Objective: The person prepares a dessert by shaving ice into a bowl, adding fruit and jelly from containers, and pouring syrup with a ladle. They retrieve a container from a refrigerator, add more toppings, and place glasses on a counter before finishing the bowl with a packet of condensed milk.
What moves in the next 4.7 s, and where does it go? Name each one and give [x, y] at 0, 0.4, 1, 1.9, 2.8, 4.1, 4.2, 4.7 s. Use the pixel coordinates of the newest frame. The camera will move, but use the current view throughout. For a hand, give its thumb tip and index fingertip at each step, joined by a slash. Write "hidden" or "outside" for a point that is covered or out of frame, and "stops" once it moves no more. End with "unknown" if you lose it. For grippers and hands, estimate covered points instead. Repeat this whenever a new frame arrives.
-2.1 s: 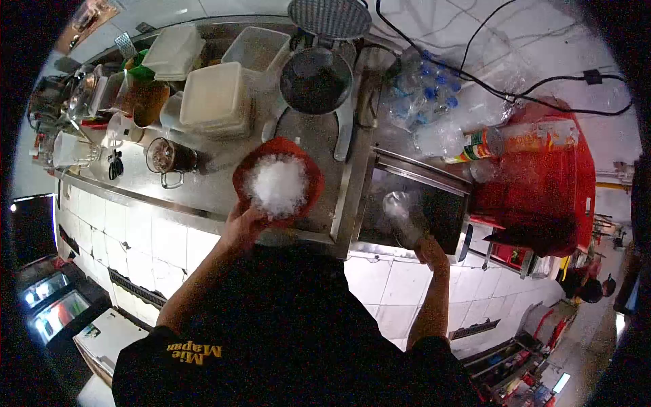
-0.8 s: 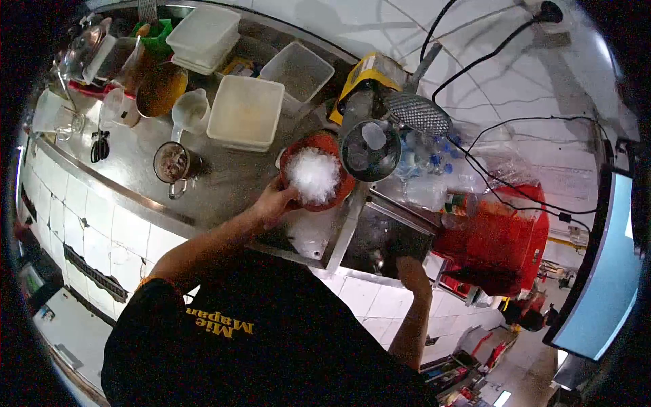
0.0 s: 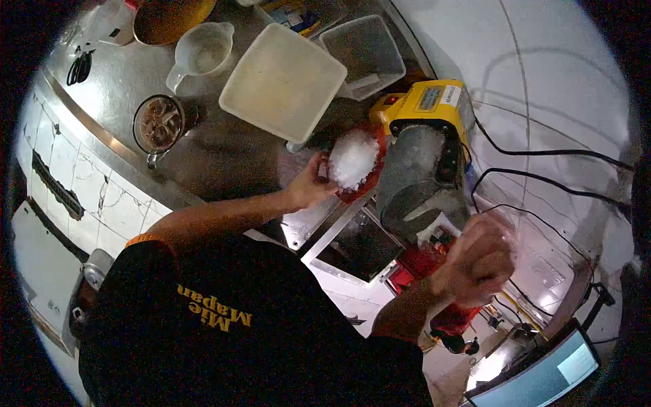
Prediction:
red bowl of shaved ice: [356, 161] [362, 151] [364, 152] [361, 156] [319, 174] [208, 160] stops
ice shaver press lid with handle: [432, 212] [408, 210] [401, 212] [408, 210] [449, 221] [488, 210] stops
left hand: [339, 186]/[330, 155] [346, 178]/[335, 146] [348, 179]/[338, 149] [341, 180]/[333, 147] [295, 203]/[294, 171] [363, 161]/[367, 138] [379, 150]/[384, 121] [389, 131]/[398, 104]
right hand: [487, 268]/[478, 263] [430, 270]/[425, 269] [412, 260]/[412, 267] [410, 256]/[411, 256] [493, 241]/[488, 229] [319, 300]/[322, 293] [313, 304]/[316, 296] [339, 286]/[342, 282]

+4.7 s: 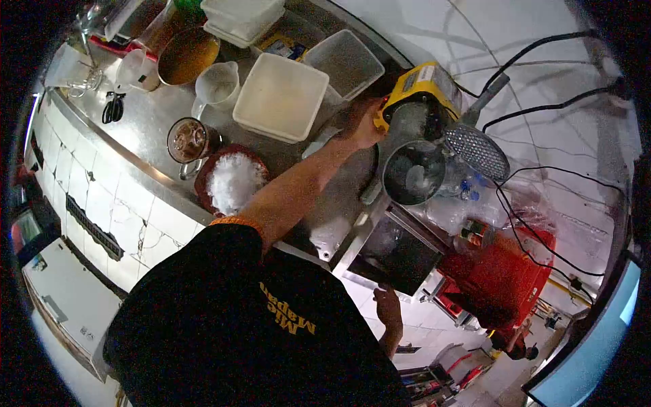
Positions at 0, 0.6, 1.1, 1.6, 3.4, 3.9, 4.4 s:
red bowl of shaved ice: [233, 180] [233, 180] [233, 180] [233, 180] [234, 184] [247, 190] [132, 207]
left hand: [386, 126]/[386, 99] [309, 249]/[318, 225] [244, 265]/[251, 247] [223, 260]/[228, 246] [245, 221]/[238, 219] [210, 201]/[212, 194] [104, 215]/[110, 212]
right hand: [374, 293]/[377, 289] [376, 270]/[384, 258] [389, 163]/[407, 165] [364, 163]/[406, 145] [369, 296]/[367, 285] [285, 296]/[284, 285] [370, 283]/[377, 273]

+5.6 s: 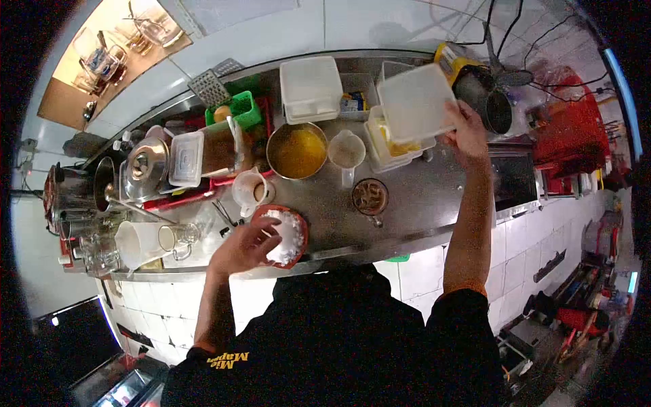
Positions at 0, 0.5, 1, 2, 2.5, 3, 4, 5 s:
square translucent plastic lid: [417, 103] [411, 225] stops
black-handled scissors: [226, 219] [226, 219] [226, 219] [232, 225] [228, 242] [230, 288] [225, 229] [225, 229]
small plastic packet of yellow fruit: hidden hidden [418, 119] [175, 292] [178, 273] [200, 261] [189, 259] [294, 236]
left hand: [278, 241]/[278, 227] [360, 194]/[360, 182] [289, 237]/[289, 218] [171, 291]/[172, 285] [175, 271]/[175, 267] [194, 255]/[196, 254] [177, 255]/[187, 248] [288, 230]/[285, 228]
right hand: [444, 108]/[444, 115] [439, 207]/[451, 198] [421, 117]/[426, 116] [228, 247]/[233, 239] [217, 252]/[220, 253] [217, 304]/[228, 289] [217, 285]/[218, 265] [299, 242]/[298, 246]

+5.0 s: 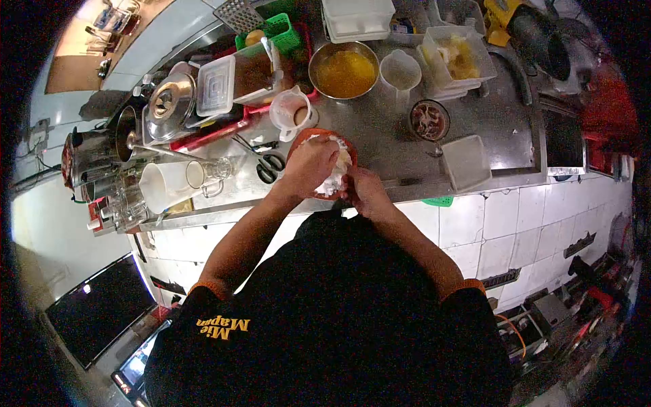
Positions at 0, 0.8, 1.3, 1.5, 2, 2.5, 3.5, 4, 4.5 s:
plastic container of yellow fruit packets: [457, 57] [457, 57] [457, 57] [457, 57] [457, 57] [457, 57] [457, 57] [457, 57] [469, 81]
small plastic packet of yellow fruit: [341, 163] [349, 166] [342, 156] [342, 155] [345, 163] [354, 169] [263, 179] hidden hidden
left hand: [336, 153]/[332, 152] [338, 158]/[341, 151] [332, 147]/[330, 143] [333, 146]/[333, 143] [338, 151]/[337, 146] [307, 168]/[311, 155] [246, 183]/[249, 179] [274, 167]/[269, 149] [434, 59]/[425, 49]
right hand: [345, 171]/[344, 176] [360, 177]/[366, 173] [345, 175]/[350, 166] [343, 178]/[348, 170] [348, 175]/[355, 165] [354, 167]/[358, 154] [264, 210]/[259, 196] [478, 141]/[478, 140] [493, 104]/[495, 113]

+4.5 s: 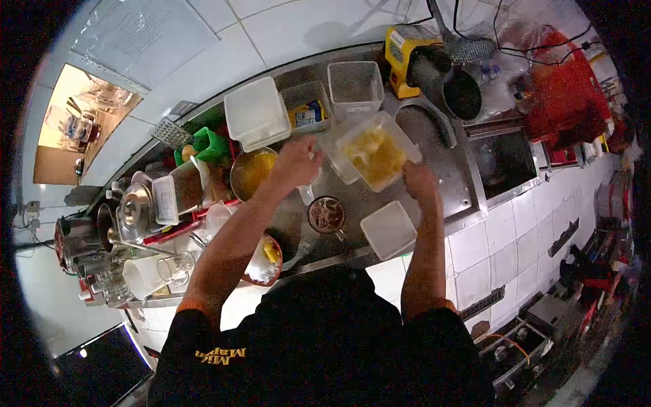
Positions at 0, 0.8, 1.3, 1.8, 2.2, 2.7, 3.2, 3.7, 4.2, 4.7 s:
plastic container of yellow fruit packets: [377, 152] [408, 186] stops
square translucent plastic lid: [336, 153] [336, 153] [353, 148] [416, 182] stops
black-handled scissors: hidden hidden hidden hidden hidden hidden [212, 259] [208, 270] [219, 317] [216, 306]
small plastic packet of whitish topping: hidden hidden hidden hidden [352, 137] [227, 283] [188, 322] [177, 325] [187, 304] [193, 300]
left hand: [322, 155]/[314, 146] [334, 146]/[317, 132] [340, 145]/[324, 141] [341, 151]/[336, 146] [343, 149]/[342, 140] [210, 267]/[226, 248] [184, 323]/[184, 318] [174, 325]/[174, 321] [186, 302]/[184, 300] [191, 298]/[190, 295]
right hand: [404, 168]/[409, 175] [407, 166]/[419, 174] [376, 146]/[383, 136] [439, 169]/[439, 170] [402, 169]/[415, 149] [220, 277]/[215, 269] [219, 272]/[219, 265] [204, 281]/[204, 275] [225, 335]/[220, 316] [218, 322]/[217, 308]

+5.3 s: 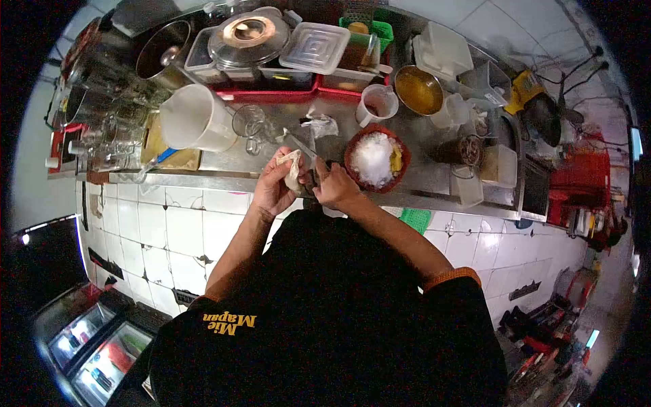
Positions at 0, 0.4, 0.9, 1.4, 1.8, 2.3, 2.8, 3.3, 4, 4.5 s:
black-handled scissors: [311, 159] [334, 130] stops
small plastic packet of whitish topping: [291, 168] [342, 147] [373, 149] [379, 144] [385, 139] [388, 133] stops
left hand: [290, 159]/[290, 155] [344, 142]/[341, 138] [381, 145]/[375, 134] [375, 138]/[376, 136] [377, 131]/[369, 137] [385, 129]/[375, 134] [382, 129]/[375, 140] [377, 133]/[369, 132] [383, 135]/[386, 125] [382, 132]/[379, 128]
right hand: [316, 181]/[321, 165] [339, 187]/[344, 171] [373, 162]/[376, 160] [383, 150]/[381, 153] [391, 142]/[392, 150] [399, 139]/[399, 131] [398, 141]/[397, 130] [401, 135]/[399, 127] [399, 133]/[395, 127] [406, 131]/[405, 126]

